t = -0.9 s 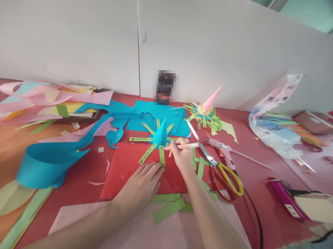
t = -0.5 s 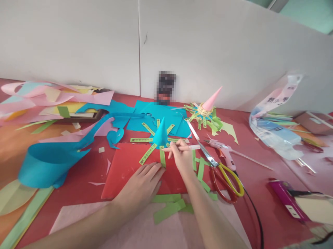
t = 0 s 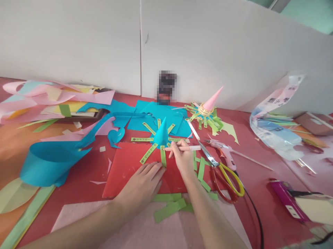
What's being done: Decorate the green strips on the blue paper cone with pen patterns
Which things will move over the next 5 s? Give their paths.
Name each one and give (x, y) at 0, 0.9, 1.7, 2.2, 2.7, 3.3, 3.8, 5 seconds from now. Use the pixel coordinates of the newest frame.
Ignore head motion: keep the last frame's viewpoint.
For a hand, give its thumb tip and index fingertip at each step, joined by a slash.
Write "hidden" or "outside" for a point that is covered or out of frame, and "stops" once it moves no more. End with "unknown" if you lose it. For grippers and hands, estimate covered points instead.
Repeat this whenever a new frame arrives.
right hand: (173, 142)/(175, 150) (175, 143)/(177, 151) (174, 144)/(177, 152) (178, 142)/(176, 151) (178, 142)/(168, 151) (168, 146)/(173, 156) stops

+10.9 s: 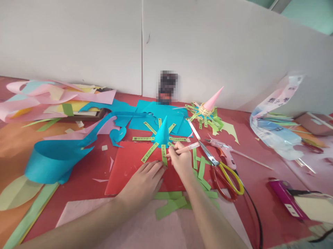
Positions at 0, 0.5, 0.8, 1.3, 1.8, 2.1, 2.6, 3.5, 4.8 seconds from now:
pink pen: (183, 150) (184, 149) (184, 150) (184, 150) (185, 150) (184, 150) (185, 149) (184, 149) (185, 157)

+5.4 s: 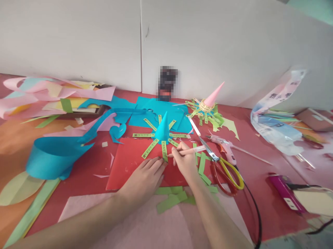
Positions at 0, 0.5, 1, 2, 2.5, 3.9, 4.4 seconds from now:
left hand: (163, 173)/(167, 165) (161, 174)/(163, 168) (161, 173)/(163, 169) (158, 179)/(163, 170) (158, 178)/(162, 171) (152, 167)/(161, 162) (152, 167)/(160, 162)
right hand: (172, 147)/(178, 155) (172, 148)/(178, 156) (172, 150)/(177, 157) (171, 148)/(178, 161) stops

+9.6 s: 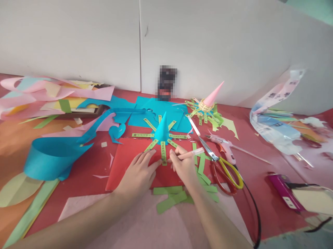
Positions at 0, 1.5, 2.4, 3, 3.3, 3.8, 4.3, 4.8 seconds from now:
pink pen: (186, 156) (209, 154) (180, 158) (181, 157) (181, 157) (177, 158) (170, 158) (176, 160)
left hand: (152, 167)/(160, 162) (163, 169)/(165, 164) (160, 154)/(160, 148) (162, 165)/(161, 155) (164, 167)/(163, 155) (163, 161)/(162, 160) (163, 160)/(161, 160) (164, 150)/(164, 154)
right hand: (171, 151)/(177, 162) (201, 138)/(194, 141) (170, 151)/(173, 151) (171, 149)/(173, 150) (174, 148)/(176, 150) (173, 149)/(176, 151) (166, 154)/(173, 153) (172, 147)/(180, 150)

